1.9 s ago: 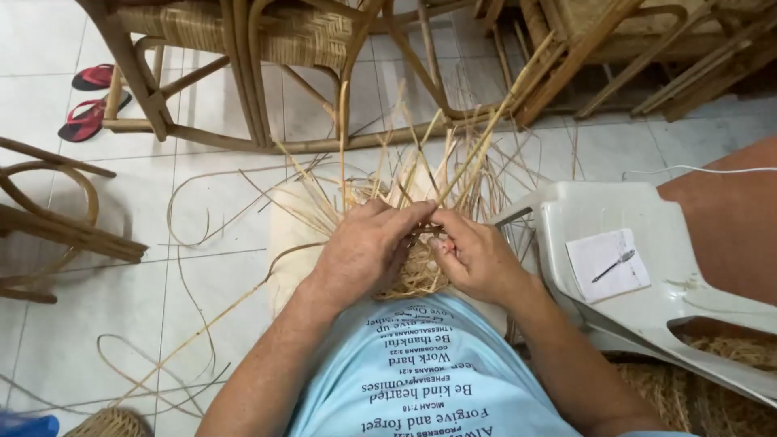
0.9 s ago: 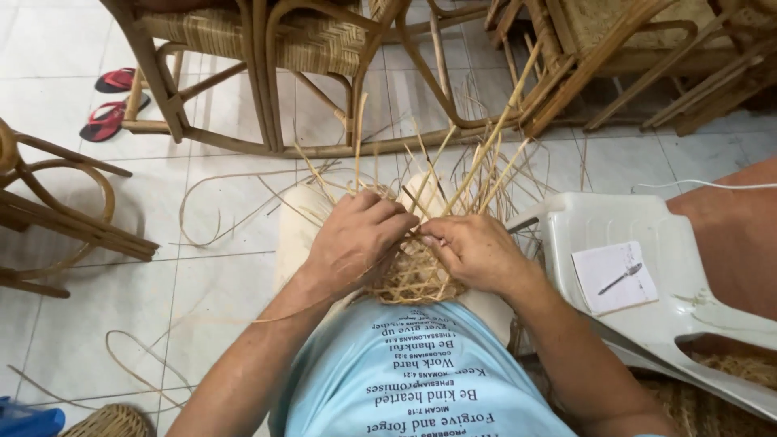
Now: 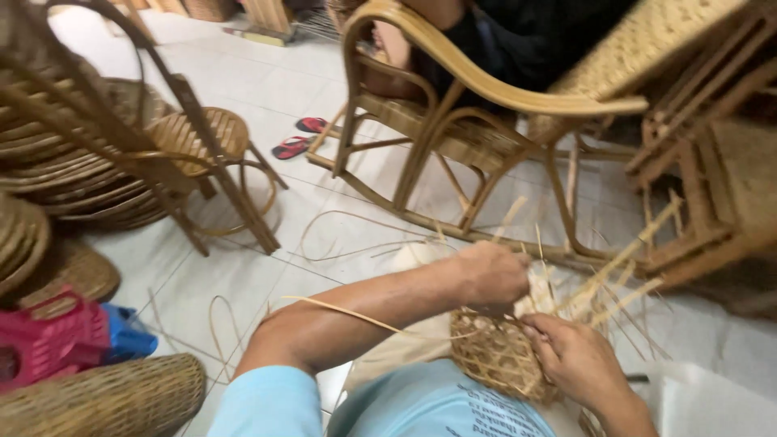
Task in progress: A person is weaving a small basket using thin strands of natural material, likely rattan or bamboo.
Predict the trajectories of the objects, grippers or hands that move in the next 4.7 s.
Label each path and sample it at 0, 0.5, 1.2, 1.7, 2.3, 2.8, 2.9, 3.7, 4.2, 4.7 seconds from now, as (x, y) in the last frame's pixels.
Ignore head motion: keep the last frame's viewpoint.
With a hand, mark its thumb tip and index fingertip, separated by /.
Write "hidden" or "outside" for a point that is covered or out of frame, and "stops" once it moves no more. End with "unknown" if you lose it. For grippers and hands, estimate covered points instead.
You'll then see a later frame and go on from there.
small woven rattan basket: (500, 346) (502, 349) (514, 362) (506, 354) (514, 356) (512, 355) (516, 357) (519, 350) (505, 346) (492, 341)
long thin rattan strand: (346, 312) (348, 352) (372, 281) (386, 302) (392, 305) (397, 291) (403, 287) (392, 302) (391, 304) (385, 293)
left hand: (513, 299)/(513, 299) (509, 316)/(492, 308) (509, 342)/(518, 331) (517, 312)/(523, 280) (518, 327)/(515, 321) (507, 326)/(516, 317) (506, 327)/(517, 322) (498, 326)/(513, 307) (498, 321)/(517, 309) (474, 314)/(480, 306)
right hand: (531, 333)/(521, 322) (534, 325)/(527, 321) (537, 340)/(531, 338) (521, 342)/(516, 341) (521, 335)/(520, 342) (525, 334)/(516, 336) (526, 334)/(517, 335) (572, 348)/(567, 328) (545, 345)/(525, 306) (517, 335)/(508, 310)

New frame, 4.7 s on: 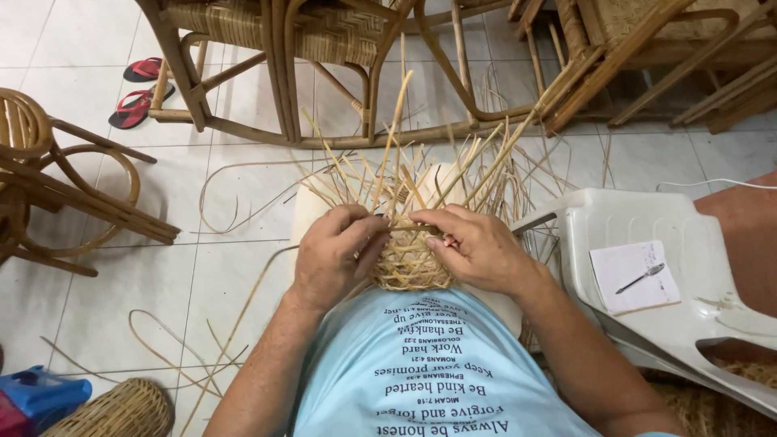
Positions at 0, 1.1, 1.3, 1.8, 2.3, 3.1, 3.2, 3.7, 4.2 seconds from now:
long thin rattan strand: (277, 254) (288, 247) (279, 247) (255, 244) (251, 239) (266, 280) (259, 287) (275, 341) (284, 217)
left hand: (384, 234)/(386, 225) (383, 237)/(383, 225) (383, 239)/(382, 228) (388, 241)/(388, 232) (372, 259)/(377, 243) (417, 233)/(404, 216) (415, 238)/(411, 214) (380, 273)/(373, 267) (379, 257)/(369, 251)
right hand: (432, 239)/(415, 217) (434, 233)/(410, 218) (418, 234)/(411, 227) (422, 237)/(419, 235) (422, 237)/(417, 232) (437, 229)/(443, 235) (432, 232)/(431, 234) (419, 234)/(418, 226) (422, 236)/(416, 232)

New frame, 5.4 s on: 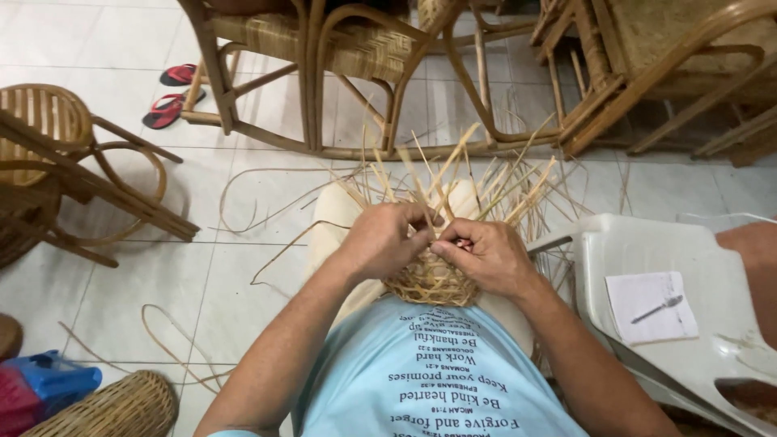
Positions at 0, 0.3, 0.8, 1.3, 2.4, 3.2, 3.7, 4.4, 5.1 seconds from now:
small woven rattan basket: (430, 271) (431, 276) (438, 276) (445, 269) (447, 262) (431, 267) (434, 269) (445, 268) (438, 275)
long thin rattan strand: (318, 222) (301, 230) (299, 232) (310, 231) (305, 236) (326, 229) (279, 209) (276, 218) (261, 221)
left hand: (433, 236)/(430, 231) (415, 245)/(422, 231) (424, 246)/(434, 227) (429, 252)/(425, 234) (414, 254)/(420, 244) (412, 241)/(424, 228) (415, 237)/(411, 237) (408, 254)/(414, 239) (424, 237)/(400, 178)
right hand: (436, 249)/(437, 247) (431, 243)/(432, 240) (444, 241)/(449, 250) (461, 232)/(459, 233) (503, 236)/(502, 228) (446, 246)/(439, 234) (442, 239)/(428, 230) (444, 239)/(440, 239) (448, 237)/(448, 239)

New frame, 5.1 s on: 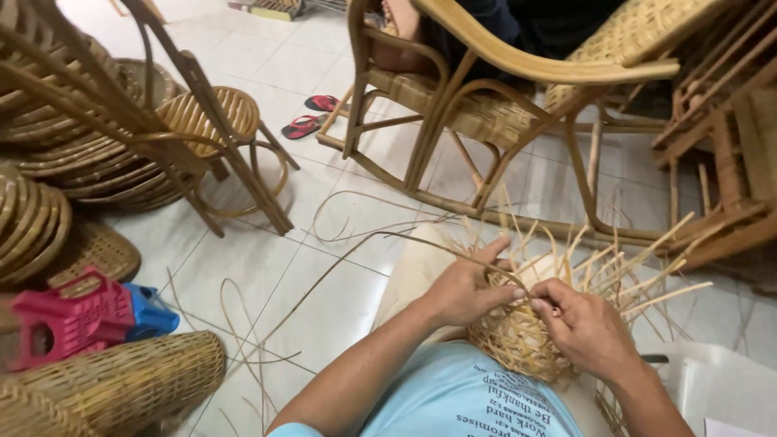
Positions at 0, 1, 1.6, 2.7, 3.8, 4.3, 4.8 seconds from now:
small woven rattan basket: (520, 336) (527, 338) (534, 336) (543, 340) (535, 335) stops
long thin rattan strand: (374, 234) (413, 354) (378, 272) (393, 287) (407, 287) (412, 283) (391, 297)
left hand: (521, 293)/(508, 234) (516, 332)/(520, 284) (514, 294)/(513, 291) (531, 315)/(538, 304) (531, 307)/(545, 306) (537, 309)/(536, 311) (531, 304)/(536, 300)
right hand: (537, 304)/(535, 306) (533, 304)/(536, 311) (546, 313)/(537, 313) (561, 313)/(557, 313) (555, 315)/(549, 324) (569, 331)/(565, 305) (565, 308)/(565, 282)

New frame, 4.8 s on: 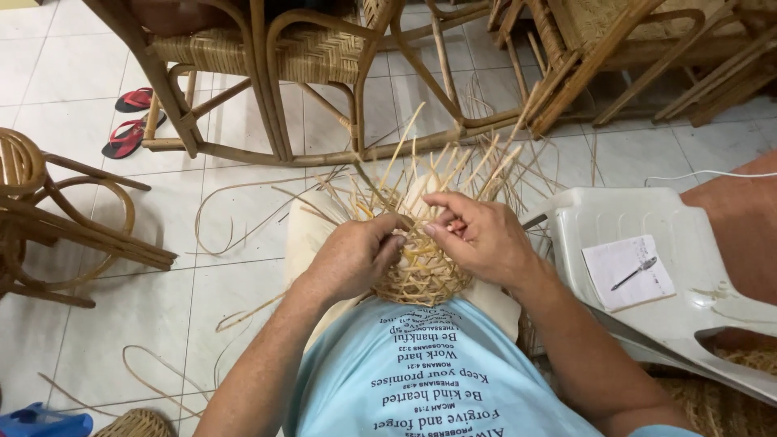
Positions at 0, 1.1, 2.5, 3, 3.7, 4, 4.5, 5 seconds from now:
long thin rattan strand: (261, 306) (260, 316) (274, 288) (290, 313) (315, 353) (269, 303) (283, 274) (277, 276)
left hand: (403, 242)/(409, 235) (406, 246)/(411, 236) (401, 247)/(402, 234) (381, 257)/(398, 228) (374, 251)/(379, 249) (380, 273)/(381, 262) (411, 289)/(406, 249) (411, 247)/(418, 231)
right hand: (433, 232)/(424, 207) (416, 210)/(410, 202) (419, 236)/(408, 233) (425, 238)/(417, 234) (422, 242)/(418, 242) (425, 241)/(420, 240) (432, 239)/(428, 237) (447, 235)/(437, 234)

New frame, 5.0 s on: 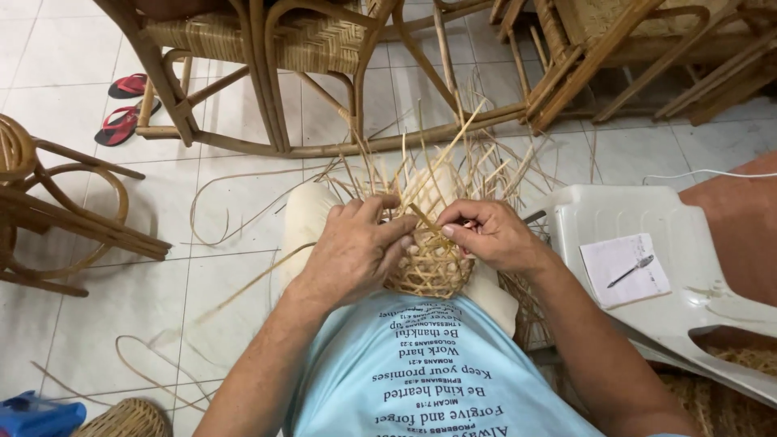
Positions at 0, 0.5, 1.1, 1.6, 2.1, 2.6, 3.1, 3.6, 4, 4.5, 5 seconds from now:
small woven rattan basket: (430, 260) (424, 258) (412, 258) (411, 268) (418, 263) (425, 265) (424, 263) (427, 258) (419, 263) stops
long thin rattan strand: (273, 267) (284, 253) (280, 266) (246, 328) (287, 275) (287, 260) (294, 263) (296, 257) (293, 254) (285, 246) (296, 228)
left hand: (409, 240)/(417, 225) (404, 231)/(415, 223) (393, 238)/(396, 228) (401, 241)/(403, 238) (406, 239)/(412, 225) (406, 246)/(411, 233) (402, 244)/(408, 235) (405, 240)/(410, 232) (415, 242)/(420, 232) (404, 240)/(409, 224) (403, 277)/(402, 264)
right hand: (446, 229)/(436, 228) (432, 238)/(428, 224) (423, 230)/(417, 212) (408, 233)/(404, 220) (415, 227)/(412, 222) (425, 214)/(424, 226) (420, 225)/(417, 229) (468, 210)/(470, 175) (437, 230)/(419, 217) (423, 227)/(418, 226) (423, 227)/(428, 230)

